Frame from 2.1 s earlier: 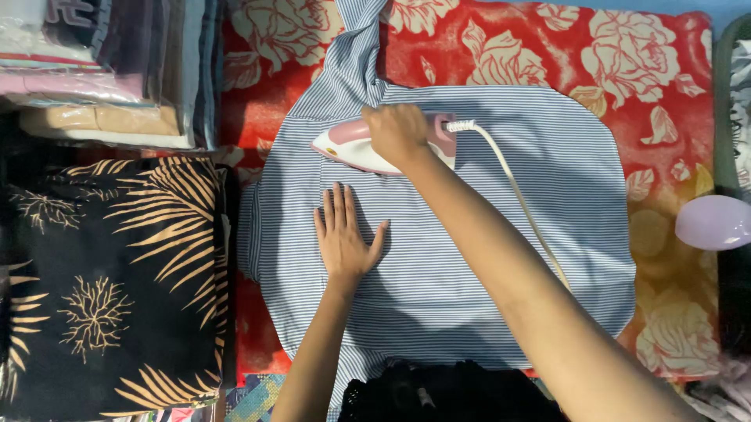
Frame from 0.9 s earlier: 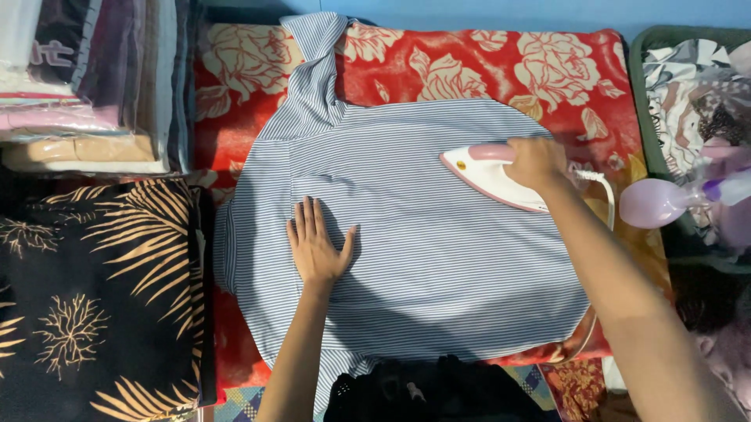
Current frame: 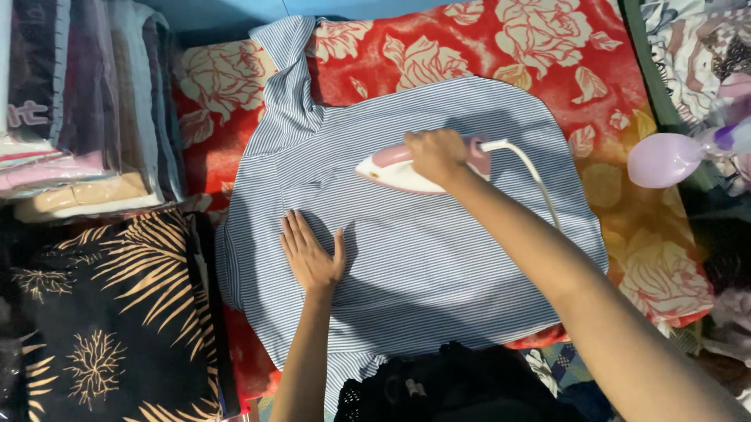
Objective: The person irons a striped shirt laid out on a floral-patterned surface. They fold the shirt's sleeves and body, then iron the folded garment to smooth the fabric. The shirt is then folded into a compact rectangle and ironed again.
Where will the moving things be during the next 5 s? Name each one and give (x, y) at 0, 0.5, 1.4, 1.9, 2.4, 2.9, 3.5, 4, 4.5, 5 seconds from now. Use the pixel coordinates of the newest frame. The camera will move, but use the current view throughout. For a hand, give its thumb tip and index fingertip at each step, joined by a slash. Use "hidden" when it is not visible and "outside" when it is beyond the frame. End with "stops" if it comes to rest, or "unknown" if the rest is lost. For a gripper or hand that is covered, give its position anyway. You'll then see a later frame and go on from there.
pink and white iron: (426, 165) (574, 170) (670, 244) stops
blue and white striped shirt: (408, 223) (408, 223) (408, 223) (404, 229) (391, 197) (396, 196) (391, 194) (388, 188) (386, 192) (378, 197)
left hand: (344, 230)/(297, 212) (344, 231)/(298, 213) (341, 379)/(311, 386) (326, 414)/(323, 399) (235, 224)/(233, 231) (267, 317)/(208, 320) (229, 246)/(210, 241) (249, 274)/(231, 276) (257, 258)/(248, 264) (248, 291)/(240, 297)
right hand: (416, 148)/(415, 147) (574, 149)/(586, 140) (520, 347)/(520, 293) (550, 320)/(537, 308) (559, 204)/(564, 193) (558, 205)/(561, 194) (554, 197)/(561, 190) (648, 222)/(672, 217) (557, 200)/(582, 190) (551, 195)/(571, 196)

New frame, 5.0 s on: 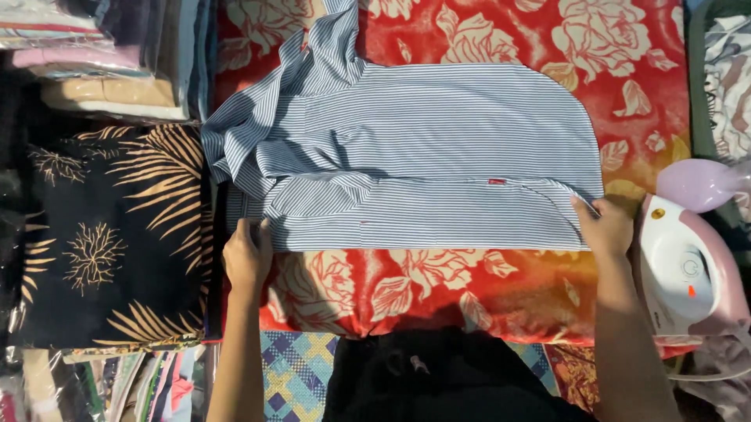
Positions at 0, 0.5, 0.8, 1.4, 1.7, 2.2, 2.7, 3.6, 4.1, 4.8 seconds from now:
blue and white striped shirt: (408, 164) (410, 169) (416, 168) (413, 179) (413, 179) (413, 179) (413, 179) (419, 191) stops
left hand: (265, 225)/(257, 230) (267, 228)/(259, 242) (297, 230)/(276, 221) (327, 269)/(292, 227) (294, 258)/(304, 226) (274, 259)/(290, 229) (335, 255)/(295, 230) (368, 261)/(305, 226) (362, 259)/(293, 235) (339, 256)/(313, 228)
right hand: (575, 200)/(593, 206) (575, 208)/(588, 216) (546, 208)/(570, 187) (558, 228)/(588, 208) (522, 256)/(526, 246) (555, 249)/(553, 256) (344, 221)/(336, 196) (365, 95)/(374, 90) (499, 165)/(498, 158) (497, 191)/(502, 180)

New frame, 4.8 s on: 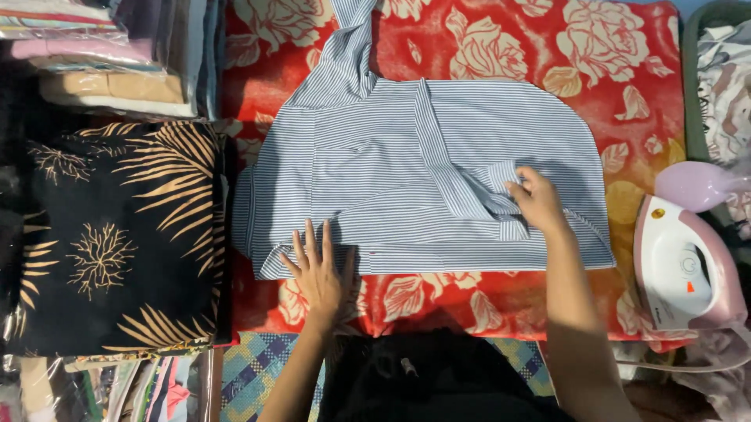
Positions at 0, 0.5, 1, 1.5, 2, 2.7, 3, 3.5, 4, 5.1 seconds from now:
blue and white striped shirt: (422, 185) (427, 186) (423, 187) (428, 185) (438, 187) (453, 189) (461, 187) (459, 185) (442, 186) (434, 187)
left hand: (353, 249)/(328, 221) (363, 256)/(330, 224) (454, 256)/(455, 221) (457, 262)/(475, 232) (479, 254)/(438, 195) (497, 273)/(513, 226) (493, 258)/(513, 222) (500, 262)/(497, 238) (508, 261)/(510, 233) (453, 236)/(458, 210)
right hand: (509, 186)/(515, 175) (503, 190)/(510, 193) (464, 181)/(479, 172) (445, 163)/(443, 151) (496, 176)/(494, 149) (619, 360)/(597, 342) (586, 378)/(585, 370) (591, 165)/(609, 139) (508, 153)/(518, 161) (470, 230)/(478, 200)

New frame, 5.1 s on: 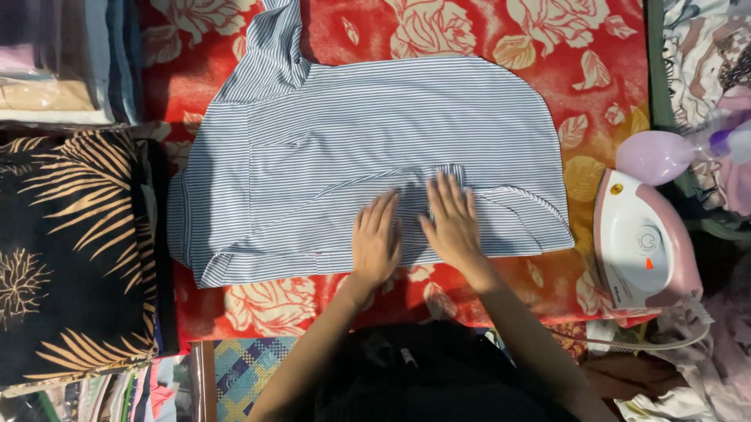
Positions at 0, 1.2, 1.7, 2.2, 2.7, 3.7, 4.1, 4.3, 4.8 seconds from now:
blue and white striped shirt: (373, 171) (368, 162) (378, 191) (374, 195) (351, 186) (347, 202) (359, 203) (367, 206) (354, 199)
left hand: (398, 223)/(399, 196) (230, 104)/(224, 93) (242, 189)/(232, 171) (242, 182)/(226, 178) (232, 188)/(218, 182) (231, 187)/(231, 168) (227, 186)/(234, 177) (233, 181)/(232, 180) (289, 179)/(290, 164)
right hand: (421, 212)/(427, 180) (482, 82)/(488, 70) (511, 172)/(496, 164) (396, 83)/(392, 61) outside (331, 389)/(330, 377) (386, 270)/(389, 243) (481, 166)/(485, 166) (331, 335)/(337, 325)

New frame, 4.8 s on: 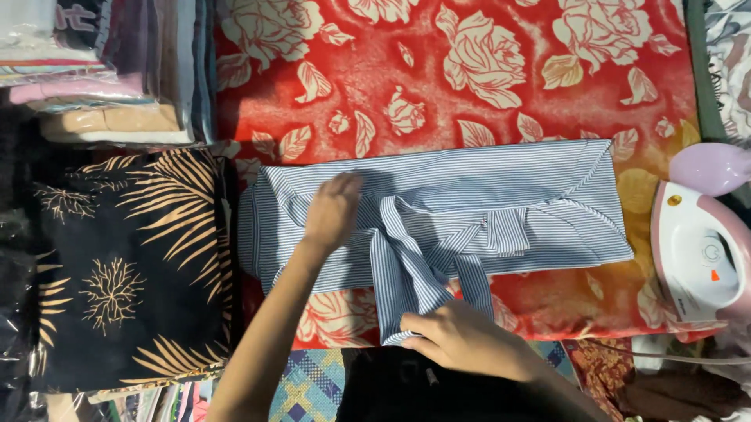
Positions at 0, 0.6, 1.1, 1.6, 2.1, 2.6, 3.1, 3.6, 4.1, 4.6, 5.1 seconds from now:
left hand: (355, 198)/(355, 184) (398, 198)/(384, 185) (333, 176)/(323, 173) (330, 166)/(320, 169) (331, 168)/(320, 168) (421, 191)/(412, 165) (469, 230)/(467, 181) (476, 231)/(470, 182) (456, 226)/(465, 185) (468, 232)/(464, 184) (505, 217)/(480, 175)
right hand: (411, 345)/(416, 336) (509, 203)/(509, 193) (529, 166)/(540, 152) (437, 227)/(444, 231) (438, 237)/(442, 245) (487, 239)/(489, 228) (550, 243)/(552, 222) (660, 57)/(709, 31) (524, 200)/(519, 194) (566, 131)/(569, 116) (527, 152)/(530, 147)

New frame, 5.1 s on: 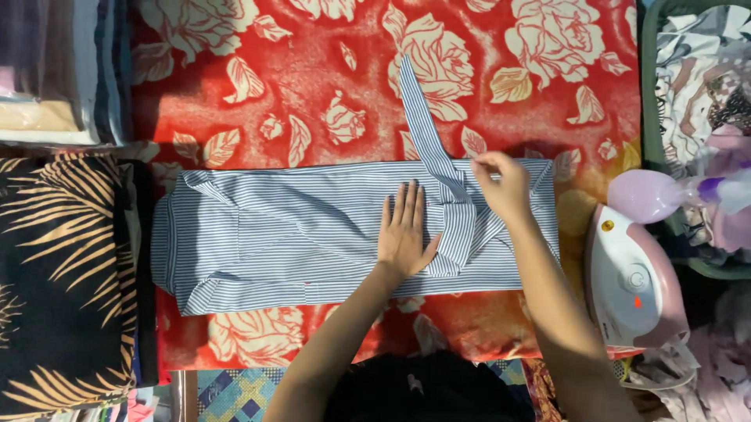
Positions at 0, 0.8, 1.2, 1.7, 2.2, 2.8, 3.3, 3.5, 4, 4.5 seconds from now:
left hand: (443, 236)/(420, 189) (437, 232)/(412, 184) (434, 226)/(419, 190) (445, 239)/(423, 196) (445, 234)/(422, 192) (443, 227)/(423, 182) (441, 228)/(450, 204) (441, 228)/(450, 206) (440, 231)/(449, 209) (436, 247)/(449, 235)
right hand: (472, 166)/(474, 161) (453, 53)/(464, 36) (532, 222)/(506, 198) (593, 217)/(592, 192) (479, 24)/(468, 25) (438, 75)/(461, 58) (452, 65)/(459, 55) (508, 200)/(504, 182) (469, 323)/(467, 295) (468, 149)/(474, 130)

